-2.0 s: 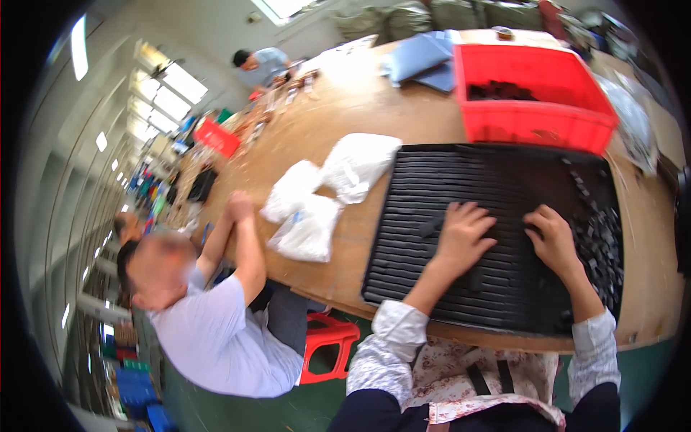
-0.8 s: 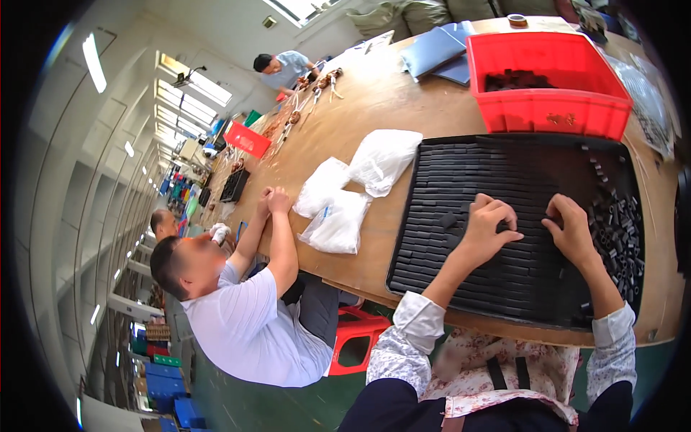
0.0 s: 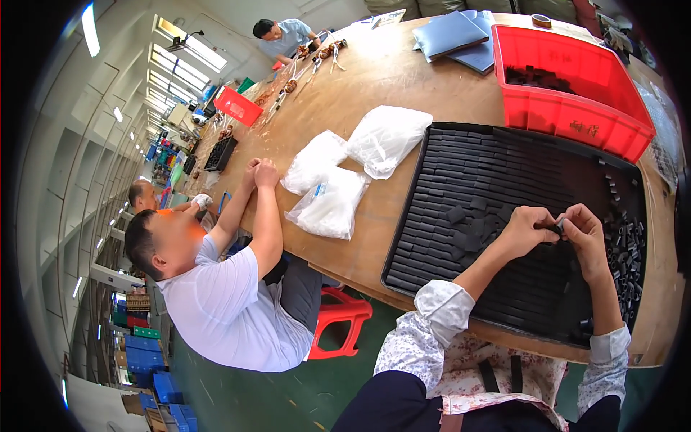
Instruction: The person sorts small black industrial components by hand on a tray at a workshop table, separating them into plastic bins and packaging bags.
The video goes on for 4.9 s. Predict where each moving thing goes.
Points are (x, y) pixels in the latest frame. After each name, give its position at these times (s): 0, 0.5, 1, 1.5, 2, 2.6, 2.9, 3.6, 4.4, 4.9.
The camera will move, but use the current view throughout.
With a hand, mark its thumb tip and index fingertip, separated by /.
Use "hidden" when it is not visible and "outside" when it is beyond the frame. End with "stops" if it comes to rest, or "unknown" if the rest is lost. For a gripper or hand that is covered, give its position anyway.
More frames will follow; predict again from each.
pile of flat black squares: (473, 227) (473, 227) (473, 227) (473, 227) (473, 227) (473, 227) (473, 227) (473, 227) (473, 227) (495, 240)
small black cylinder: (558, 226) (558, 228) (571, 174) hidden hidden hidden hidden hidden hidden hidden
small black cylinder: hidden hidden hidden hidden (602, 225) (569, 229) (567, 232) (584, 172) hidden hidden
left hand: (555, 239)/(553, 228) (559, 240)/(556, 229) (548, 259)/(549, 241) (555, 265)/(556, 246) (559, 244)/(545, 246) (561, 250)/(558, 238) (564, 250)/(560, 238) (554, 232)/(553, 234) (561, 237)/(559, 239) (487, 240)/(466, 193)
right hand: (565, 222)/(567, 219) (563, 239)/(563, 230) (571, 178)/(572, 177) (588, 200)/(591, 180) (602, 233)/(603, 222) (571, 227)/(577, 223) (570, 227)/(574, 227) (586, 172)/(584, 169) (602, 182)/(607, 174) (596, 196)/(599, 185)

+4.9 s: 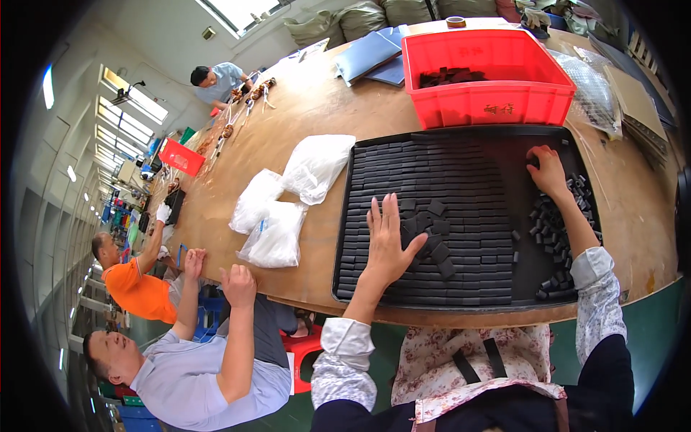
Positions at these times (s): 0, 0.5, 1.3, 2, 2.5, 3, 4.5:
pile of flat black squares: (425, 231) (436, 226) (452, 219) (424, 211) stops
small black cylinder: (532, 161) (511, 188) (521, 188) (493, 202) (493, 197) (488, 198) (496, 201)
left hand: (426, 237)/(395, 198) (467, 224)/(451, 184) (452, 190)/(441, 179) (463, 175)/(458, 185) (496, 206)/(493, 199) (491, 203)/(487, 197) (499, 209)/(495, 206)
right hand: (530, 168)/(531, 156) (508, 196)/(509, 187) (518, 192)/(520, 184) (498, 202)/(496, 197) (502, 207)/(494, 190) (504, 211)/(494, 191) (501, 208)/(502, 202)

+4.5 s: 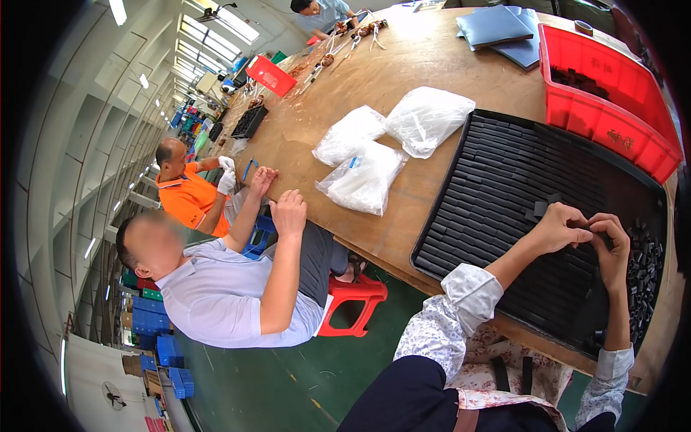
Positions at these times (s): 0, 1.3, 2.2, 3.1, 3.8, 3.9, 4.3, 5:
small black cylinder: (589, 228) (588, 227) (589, 221) (594, 224) (594, 223) (594, 223) (594, 225) (593, 174)
left hand: (589, 237)/(586, 232) (587, 236)/(586, 231) (580, 223)/(580, 209) (572, 226)/(574, 206) unknown
right hand: (591, 237)/(595, 232) (589, 237)/(593, 232) (593, 233)/(597, 230) (595, 231)/(597, 226) (595, 231)/(598, 226) (595, 231)/(597, 226) (594, 232)/(596, 228) (598, 174)/(597, 171)

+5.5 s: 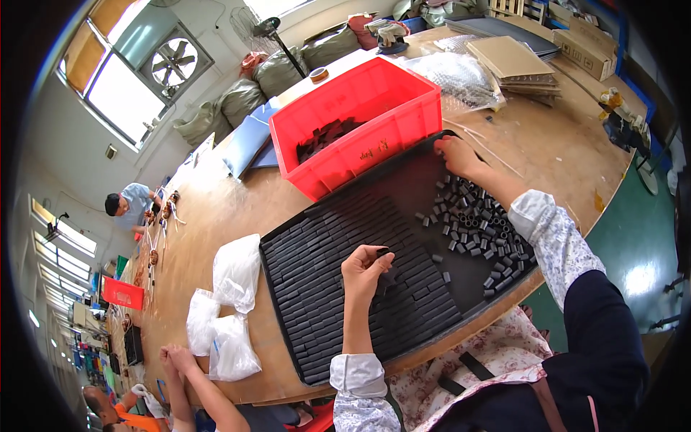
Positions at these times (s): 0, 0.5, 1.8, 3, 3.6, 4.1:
small black cylinder: (438, 149) (386, 251) hidden hidden hidden hidden
small black cylinder: hidden hidden (418, 216) (402, 234) (395, 251) (383, 178)
left hand: (390, 254)/(385, 250) (393, 258)/(387, 253) (400, 269)/(384, 266) (405, 257)/(399, 248) (401, 259)/(397, 252) (393, 266)/(380, 255)
right hand: (443, 157)/(436, 153) (393, 252)/(390, 247) (422, 222)/(416, 213) (405, 235)/(405, 229) (405, 256)/(400, 251) (380, 180)/(382, 176)

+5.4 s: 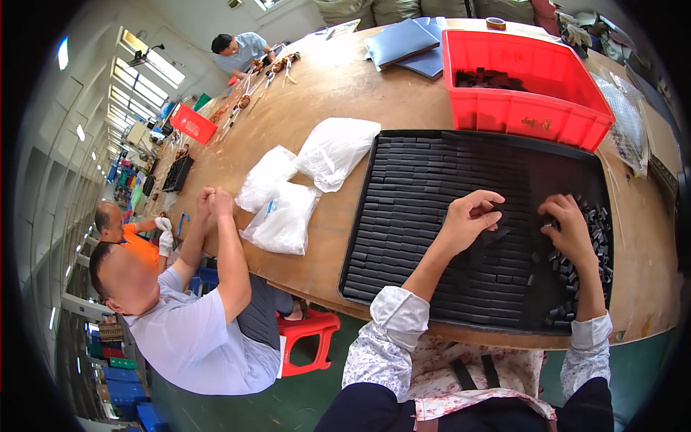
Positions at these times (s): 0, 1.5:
small black cylinder: (545, 220) (514, 226)
left hand: (503, 215)/(501, 208) (513, 238)/(512, 223)
right hand: (549, 229)/(545, 210) (523, 229)/(524, 223)

